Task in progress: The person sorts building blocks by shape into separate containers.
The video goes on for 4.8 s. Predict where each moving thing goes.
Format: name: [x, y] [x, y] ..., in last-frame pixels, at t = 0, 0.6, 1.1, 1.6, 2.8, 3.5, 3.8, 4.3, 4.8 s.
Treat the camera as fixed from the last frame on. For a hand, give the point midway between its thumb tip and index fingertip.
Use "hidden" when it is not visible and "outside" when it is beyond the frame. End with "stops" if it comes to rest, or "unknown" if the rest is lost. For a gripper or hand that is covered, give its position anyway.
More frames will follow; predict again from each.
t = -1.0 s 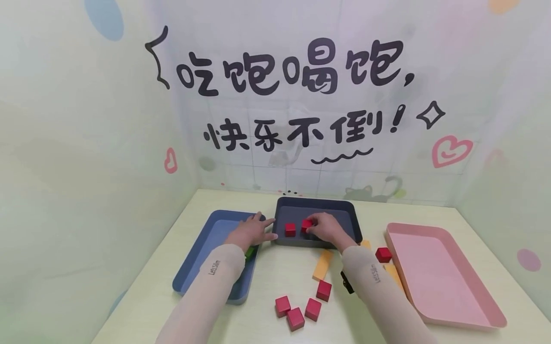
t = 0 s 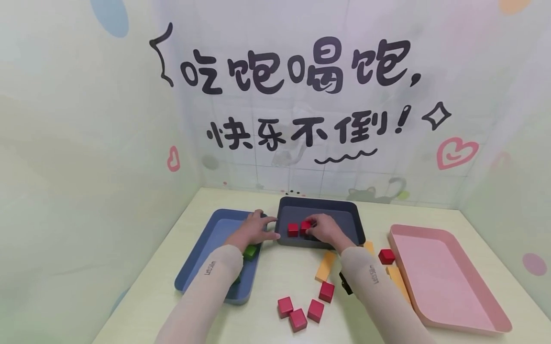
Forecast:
red cube block: [326, 292] [326, 292] [326, 292] [326, 292] [326, 292] [326, 292] [328, 291] [329, 288] [328, 281]
right hand: [298, 226] [295, 227] [300, 226] [305, 231] [323, 279] [320, 290] [319, 292] [320, 288] [318, 281]

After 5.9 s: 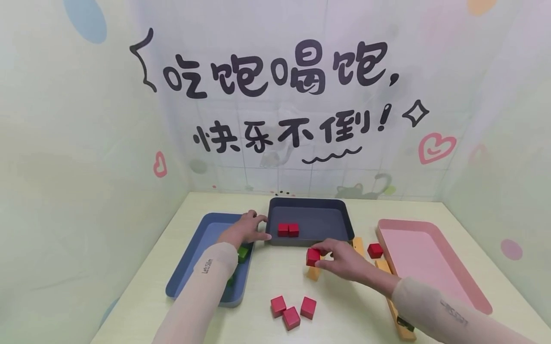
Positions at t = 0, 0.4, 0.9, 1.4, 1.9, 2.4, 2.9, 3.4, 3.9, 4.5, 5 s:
red cube block: [313, 257] [312, 244] [313, 230] [312, 223] [309, 225] [304, 228] stops
right hand: [304, 257] [304, 244] [305, 230] [304, 221] [300, 225] [298, 222] [314, 217] [345, 220] [366, 238] [366, 248] [365, 244]

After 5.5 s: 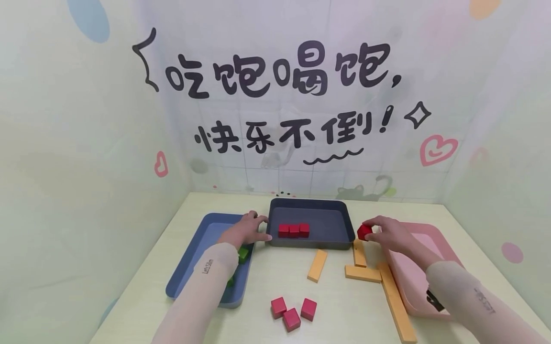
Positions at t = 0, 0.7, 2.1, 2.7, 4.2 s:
red cube block: [364, 232] [342, 218] [312, 229] stops
right hand: [356, 232] [333, 216] [303, 229] [303, 224] [300, 304]

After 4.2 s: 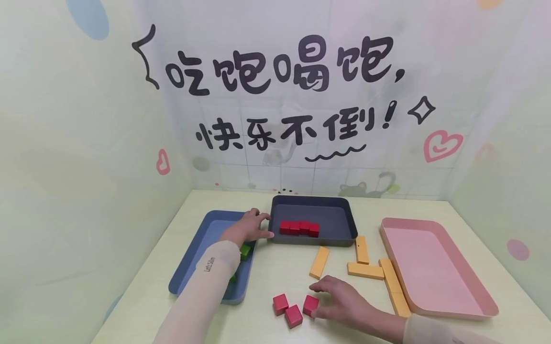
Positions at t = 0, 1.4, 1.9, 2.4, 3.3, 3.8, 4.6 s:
red cube block: [311, 306] [314, 278] [319, 240] [332, 223] [326, 225] stops
right hand: [301, 302] [303, 277] [310, 240] [323, 222] [318, 224] [314, 223] [302, 219]

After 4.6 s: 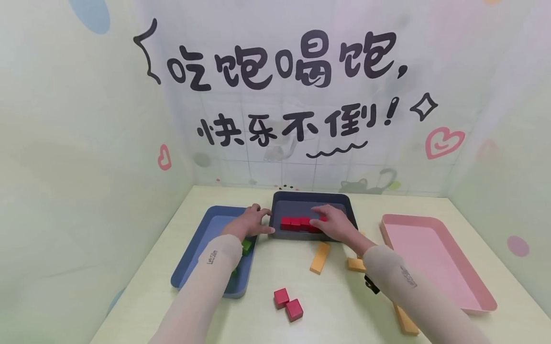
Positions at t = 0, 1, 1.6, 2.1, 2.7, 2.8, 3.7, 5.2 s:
red cube block: [294, 310] [294, 310] [293, 310] [295, 308] [303, 268] [307, 257] [341, 216] [334, 223]
right hand: [303, 216] [283, 286] [286, 308] [286, 307] [295, 268] [299, 257] [332, 216] [309, 218]

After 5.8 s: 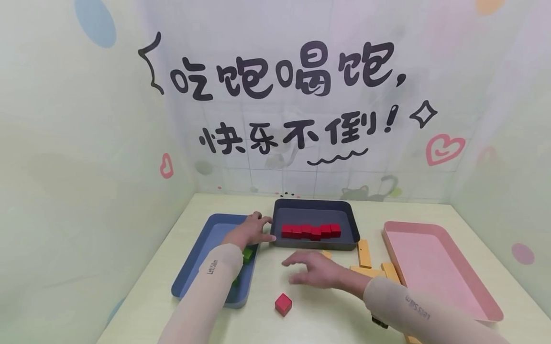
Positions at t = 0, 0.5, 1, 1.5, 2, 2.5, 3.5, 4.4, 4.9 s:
red cube block: [283, 304] [283, 305] [283, 305] [285, 285] [305, 233] [319, 212] [317, 223] stops
right hand: [278, 272] [273, 303] [275, 303] [276, 283] [297, 231] [310, 211] [311, 211] [365, 212] [429, 234]

